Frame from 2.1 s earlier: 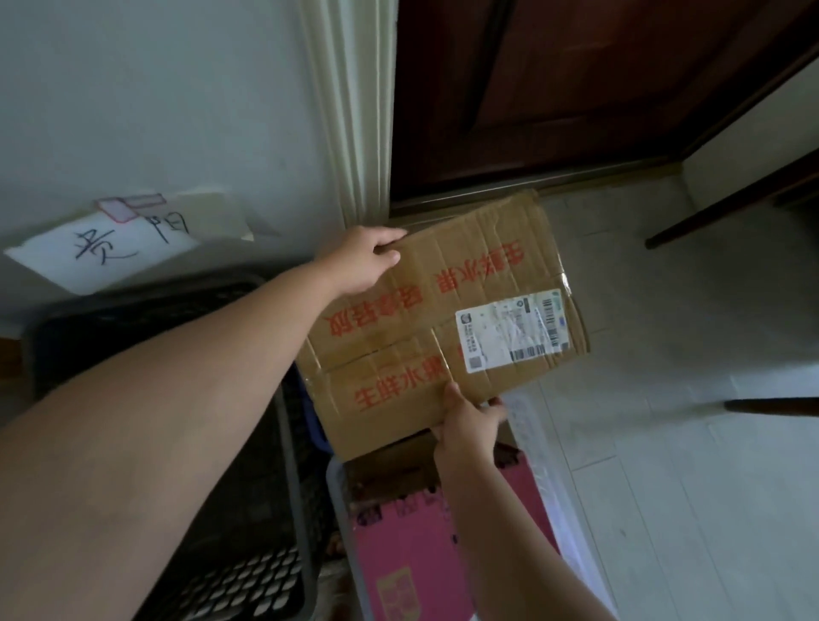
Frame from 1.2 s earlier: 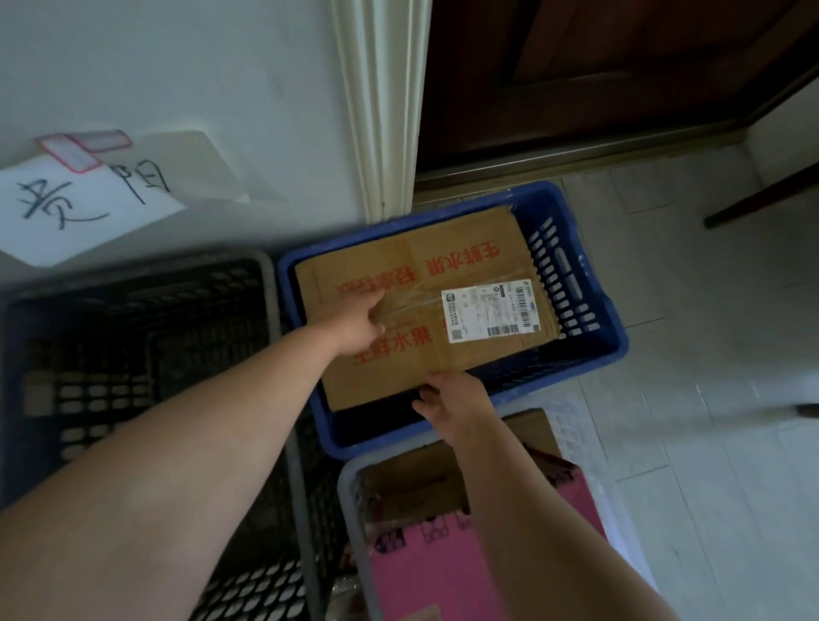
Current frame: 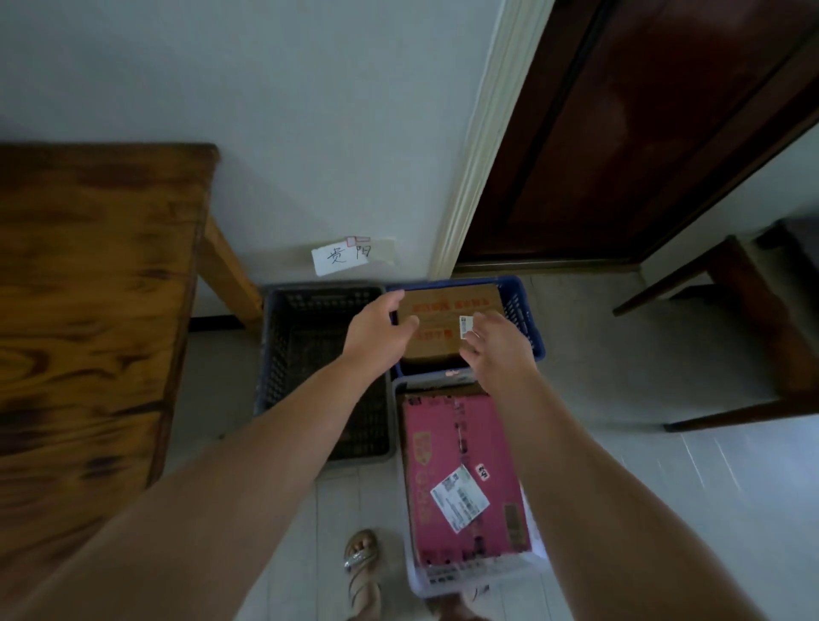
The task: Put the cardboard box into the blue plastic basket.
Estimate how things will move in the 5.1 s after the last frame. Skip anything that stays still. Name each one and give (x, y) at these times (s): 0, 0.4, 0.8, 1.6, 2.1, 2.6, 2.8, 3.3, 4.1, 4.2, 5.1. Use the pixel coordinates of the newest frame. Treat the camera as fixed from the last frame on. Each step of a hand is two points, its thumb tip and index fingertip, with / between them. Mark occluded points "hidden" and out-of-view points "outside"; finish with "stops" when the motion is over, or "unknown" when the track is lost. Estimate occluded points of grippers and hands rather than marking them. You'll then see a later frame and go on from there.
left hand: (415, 314)/(400, 286) (322, 285)/(305, 253) (3, 304)/outside unknown
right hand: (460, 322)/(473, 314) (391, 287)/(415, 274) (170, 273)/(215, 244) outside unknown

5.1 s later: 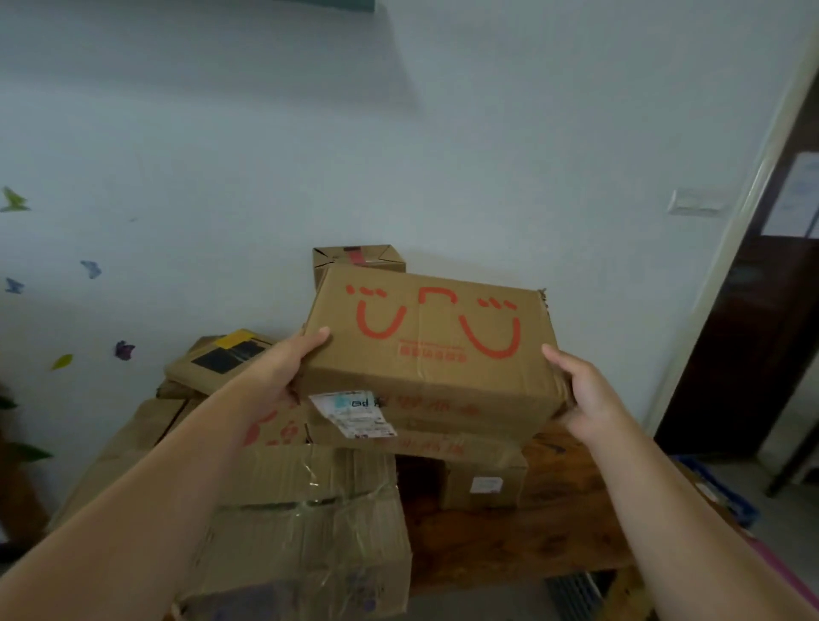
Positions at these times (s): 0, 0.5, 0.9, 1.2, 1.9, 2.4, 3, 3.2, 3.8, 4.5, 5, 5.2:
cardboard box with red smiley face: (433, 359) (441, 400) (445, 391) (481, 382) (709, 377) (746, 357) (745, 368) (724, 384) (679, 456) (666, 475) (673, 461) (665, 457)
left hand: (331, 327)/(332, 336) (337, 345)/(342, 351) (355, 350)/(352, 327) (398, 340)/(401, 343) (644, 337)/(636, 333) (698, 323)/(697, 320) (718, 346)/(716, 342) (701, 360)/(692, 359) (658, 433)/(649, 435) (645, 452)/(638, 456) (655, 434)/(630, 434) (668, 407)/(644, 407)
right hand: (534, 346)/(527, 349) (530, 363)/(535, 346) (529, 379)/(536, 368) (563, 383)/(589, 369) outside outside (813, 356)/outside (787, 371)/(785, 368) (722, 434)/(724, 435) (702, 451)/(705, 450) (703, 438)/(702, 433) (711, 418)/(710, 417)

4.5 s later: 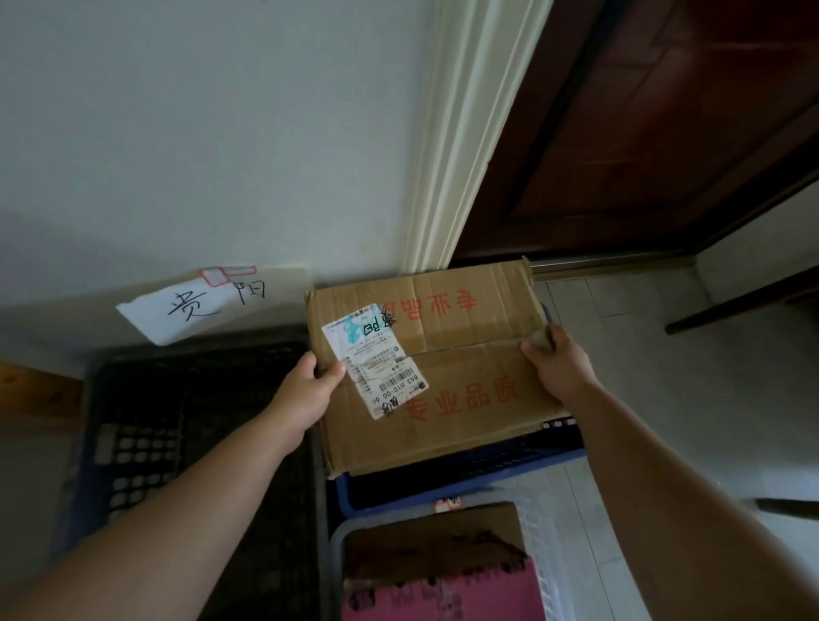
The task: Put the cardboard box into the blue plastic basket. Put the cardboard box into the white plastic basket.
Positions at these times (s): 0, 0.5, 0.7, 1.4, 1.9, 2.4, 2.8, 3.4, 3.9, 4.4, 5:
cardboard box with red smiley face: (435, 366) (431, 365) (380, 372) stops
left hand: (345, 358)/(339, 355) (329, 346)/(278, 325) (288, 303)/(236, 276) unknown
right hand: (525, 338)/(545, 323) (509, 342)/(532, 310) (513, 339)/(538, 305) unknown

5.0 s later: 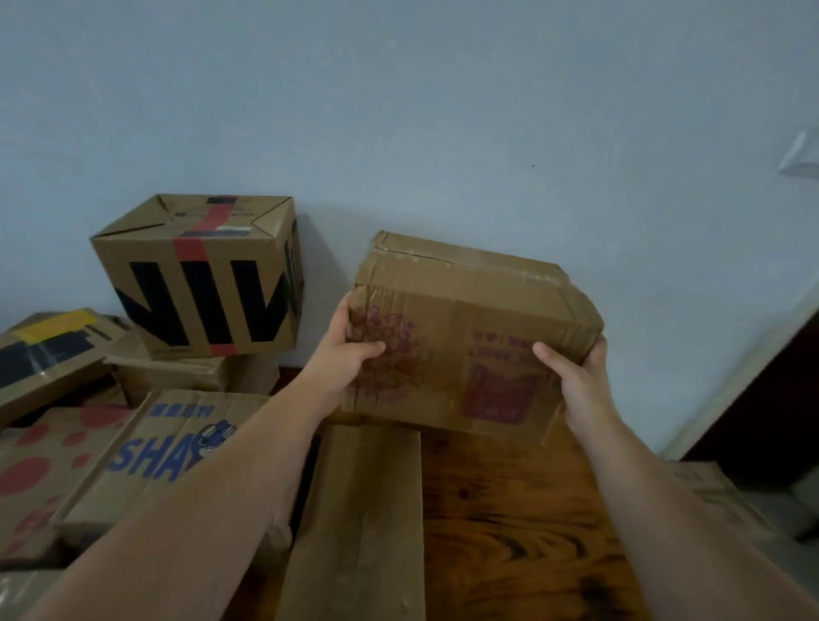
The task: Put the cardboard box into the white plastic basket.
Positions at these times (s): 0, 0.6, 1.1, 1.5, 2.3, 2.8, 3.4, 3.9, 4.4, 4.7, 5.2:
cardboard box with purple print: (470, 339) (462, 357) (482, 342) (486, 400) (494, 412) (573, 446) outside outside outside outside outside
left hand: (380, 342)/(361, 289) (346, 363)/(332, 304) (357, 341)/(362, 327) (381, 378)/(364, 355) (391, 391)/(373, 364) (475, 404)/(455, 381) outside outside (801, 579)/(758, 581) outside outside
right hand: (531, 344)/(572, 322) (559, 369)/(577, 340) (605, 383)/(592, 365) (699, 361)/(616, 372) (631, 419)/(619, 396) (733, 475)/(738, 464) outside outside outside outside outside

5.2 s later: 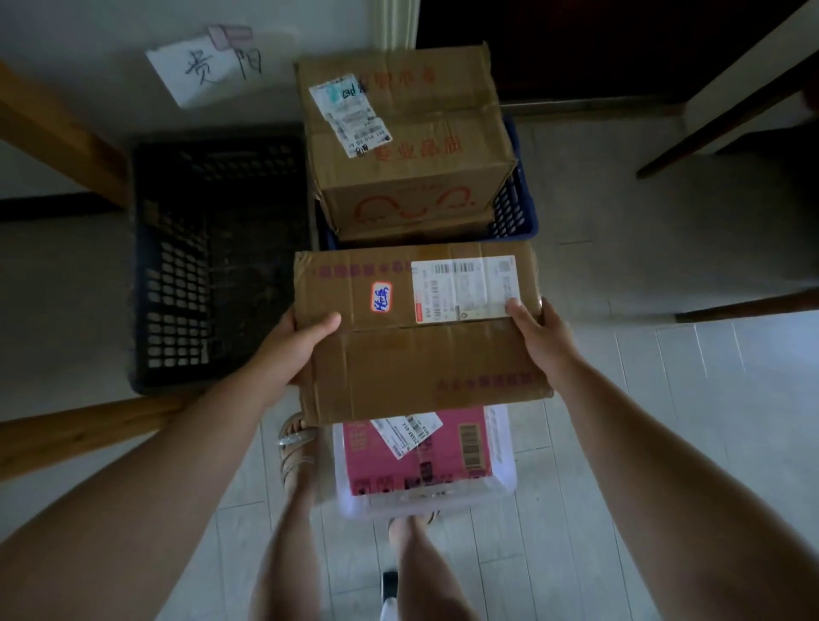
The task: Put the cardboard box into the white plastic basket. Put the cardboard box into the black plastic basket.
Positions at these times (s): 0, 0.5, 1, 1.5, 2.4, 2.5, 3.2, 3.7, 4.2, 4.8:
cardboard box with purple print: (421, 330) (421, 336) (367, 363) stops
left hand: (342, 311)/(321, 305) (326, 308)/(301, 310) (50, 211)/(73, 189) unknown
right hand: (510, 294)/(514, 298) (513, 296)/(536, 294) (439, 238)/(411, 291) unknown

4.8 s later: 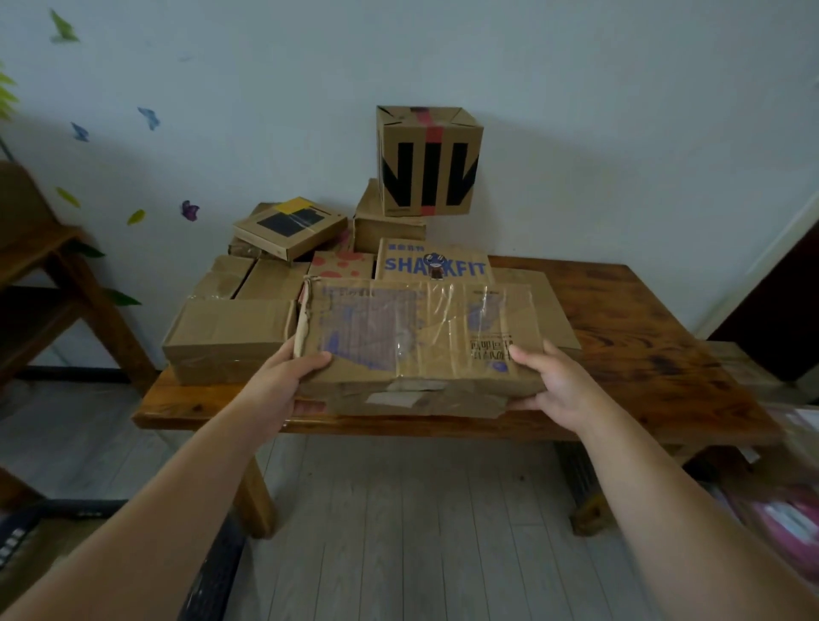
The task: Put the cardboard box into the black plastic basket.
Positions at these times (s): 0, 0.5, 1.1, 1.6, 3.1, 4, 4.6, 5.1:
taped cardboard box with blue print and pale label: (417, 348) (431, 341) (450, 357) (597, 365) outside (686, 356) (626, 397) (601, 400)
left hand: (331, 353)/(327, 332) (340, 339)/(341, 324) (362, 338)/(367, 318) (522, 316)/(514, 308) outside (663, 333)/(650, 342) (603, 380)/(594, 389) (583, 387)/(571, 388)
right hand: (504, 348)/(508, 332) (508, 353)/(518, 326) (528, 341)/(546, 324) (704, 372)/(709, 359) outside (737, 335)/(730, 337) (663, 379)/(661, 381) (636, 394)/(636, 389)

